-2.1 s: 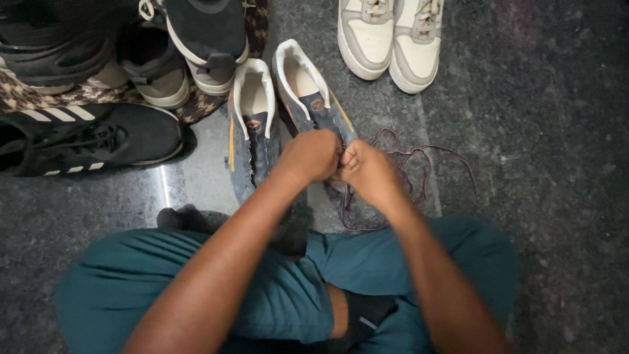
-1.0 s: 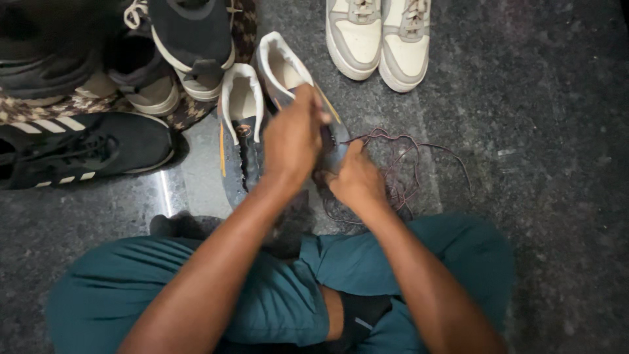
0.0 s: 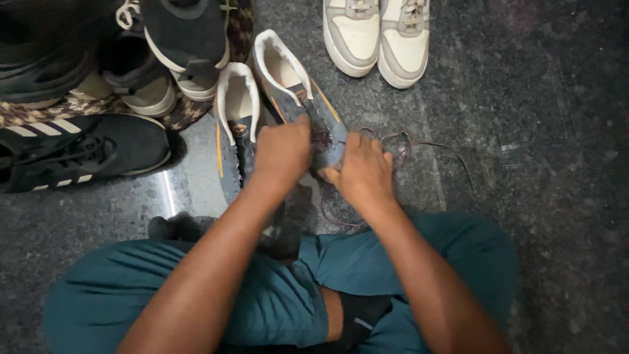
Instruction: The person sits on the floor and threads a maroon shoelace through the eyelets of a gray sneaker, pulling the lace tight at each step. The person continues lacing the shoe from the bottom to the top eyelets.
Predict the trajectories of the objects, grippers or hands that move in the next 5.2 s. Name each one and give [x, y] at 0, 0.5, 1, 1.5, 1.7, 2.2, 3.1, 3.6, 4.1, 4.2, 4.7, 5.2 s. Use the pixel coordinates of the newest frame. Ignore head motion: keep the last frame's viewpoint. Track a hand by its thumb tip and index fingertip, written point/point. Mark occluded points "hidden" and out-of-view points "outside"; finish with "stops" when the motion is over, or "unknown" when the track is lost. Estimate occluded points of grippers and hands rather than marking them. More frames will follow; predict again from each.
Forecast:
maroon shoelace: [322, 141] [323, 141] [314, 113] [308, 105] [313, 101] [327, 106] [297, 97] [271, 92] [292, 94] [289, 92] [284, 88] [298, 91]
left hand: [305, 145]/[300, 132] [312, 124]/[307, 119] [265, 42]/[276, 29] [280, 45]/[286, 35] [293, 53]/[292, 55] [322, 77]/[326, 74] [273, 28]/[268, 29] outside [245, 27]/[246, 42] [233, 10]/[246, 28] outside/[218, 13] outside/[245, 9]
right hand: [322, 175]/[351, 143] [380, 164]/[384, 168] [430, 149]/[445, 128] [323, 152]/[332, 116] [319, 143]/[331, 113] [329, 125]/[348, 85] [312, 175]/[336, 110] [314, 176]/[336, 115] [314, 138]/[319, 121] [318, 143]/[318, 129] [309, 142]/[316, 138] [311, 126]/[317, 132]

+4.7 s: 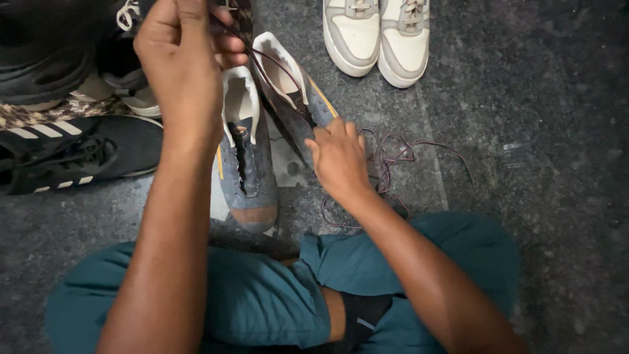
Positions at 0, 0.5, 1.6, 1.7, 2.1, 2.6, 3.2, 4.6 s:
maroon shoelace: [285, 87] [298, 89] [283, 100] [283, 99] [284, 92] [272, 99] [272, 94] [285, 142]
left hand: outside/[218, 12] outside/[245, 8] [247, 13]/outside [248, 15]/outside [239, 10]/outside outside/[186, 1] outside [219, 60]/[227, 73]
right hand: [310, 142]/[317, 138] [313, 125]/[318, 131] [302, 160]/[318, 112] [304, 155]/[315, 114] [299, 170]/[332, 108] [304, 171]/[333, 114] [302, 163]/[325, 110] [309, 164]/[334, 112]

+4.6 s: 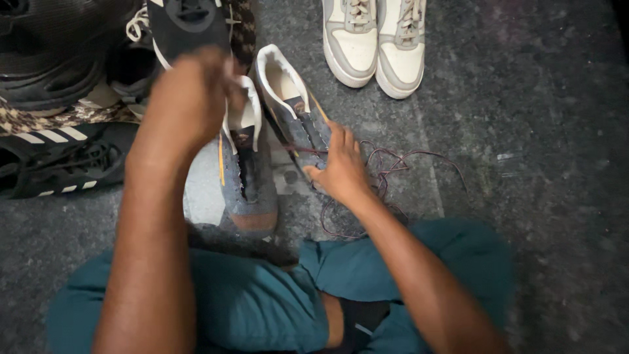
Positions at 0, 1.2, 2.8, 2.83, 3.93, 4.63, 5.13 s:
gray sneaker with orange stripe: [302, 118] [305, 114] [306, 115] [306, 114] [302, 111] [302, 106] [301, 105]
maroon shoelace: [287, 148] [323, 134] hidden hidden [258, 120] stops
left hand: [225, 69]/[233, 82] [305, 89]/[320, 104] unknown
right hand: [309, 170]/[333, 120] [362, 184]/[370, 194] [319, 175]/[350, 128] [319, 174]/[350, 128] [329, 160]/[336, 156] [326, 175]/[353, 136] [309, 174]/[345, 131]

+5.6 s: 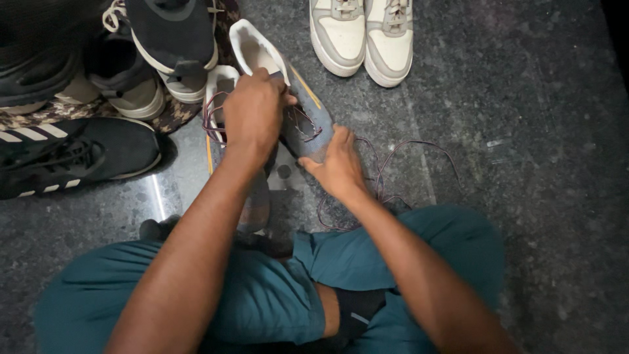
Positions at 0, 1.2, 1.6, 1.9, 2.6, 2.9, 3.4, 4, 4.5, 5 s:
maroon shoelace: [290, 113] [264, 103] [265, 104] [265, 102] [271, 106] [268, 104] [268, 104] [289, 106] [244, 106] [242, 112]
left hand: [294, 98]/[281, 96] [310, 132]/[304, 133] [308, 141]/[307, 135] [310, 140]/[304, 131] [305, 148]/[301, 145] [300, 139]/[300, 134] [307, 144]/[304, 140] [283, 96]/[265, 95] [293, 120]/[297, 115] [303, 128]/[295, 124]
right hand: [303, 162]/[337, 127] [319, 135]/[321, 127] [325, 134]/[328, 126] [325, 135]/[323, 123] [345, 134]/[349, 130] [333, 136]/[331, 129] [324, 140]/[326, 134] [328, 142]/[324, 139] [320, 148]/[319, 145] [322, 162]/[322, 150]

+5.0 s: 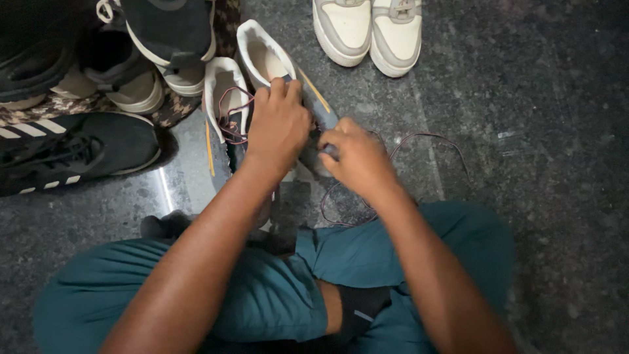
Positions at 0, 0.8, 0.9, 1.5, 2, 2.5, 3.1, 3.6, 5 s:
gray sneaker with orange stripe: [293, 98] [293, 93] [290, 89] [286, 84] [287, 86] [287, 87] [291, 96] [300, 109] [300, 114]
maroon shoelace: [244, 106] [242, 105] [243, 103] [295, 102] [289, 88] [289, 79] [300, 105] [303, 107] [242, 106]
left hand: [306, 122]/[298, 118] [299, 121]/[291, 107] [301, 118]/[292, 103] [298, 101]/[292, 96] [288, 68]/[284, 65] [296, 53]/[283, 54] [290, 113]/[290, 102] [294, 81]/[288, 80] [186, 26]/[208, 40]
right hand: [326, 158]/[326, 145] [315, 168]/[324, 132] [310, 167]/[332, 122] [304, 155]/[336, 125] [303, 157]/[339, 126] [309, 152]/[338, 130] [320, 164]/[340, 134] [325, 176]/[340, 150] [326, 184]/[353, 143]

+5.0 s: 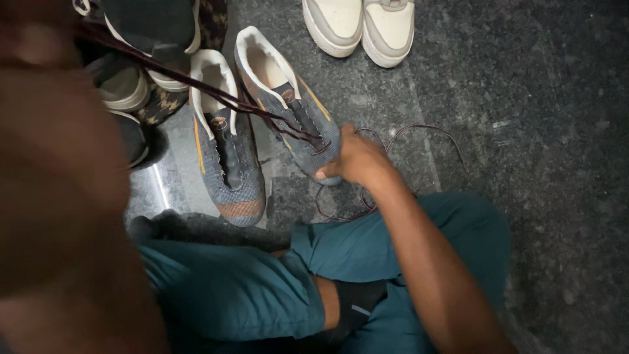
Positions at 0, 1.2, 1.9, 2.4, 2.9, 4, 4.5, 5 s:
gray sneaker with orange stripe: [291, 106] [304, 124] [292, 105] [294, 107] [295, 110] [307, 91] stops
maroon shoelace: [226, 98] [289, 99] [395, 95] [391, 113] [342, 105] [312, 103] [314, 108] [319, 107]
left hand: [159, 12]/[186, 27] [219, 4]/[286, 35] outside/[242, 9] [316, 157]/[312, 119] [304, 137]/[263, 110] [320, 137]/[311, 130] [314, 137]/[309, 132] [330, 169]/[324, 163]
right hand: [320, 178]/[347, 135] [282, 171]/[282, 158] [503, 42]/[520, 24] [617, 78]/[598, 75] [411, 94]/[402, 87] [323, 135]/[322, 119] [328, 131]/[328, 115] [343, 102]/[337, 94]

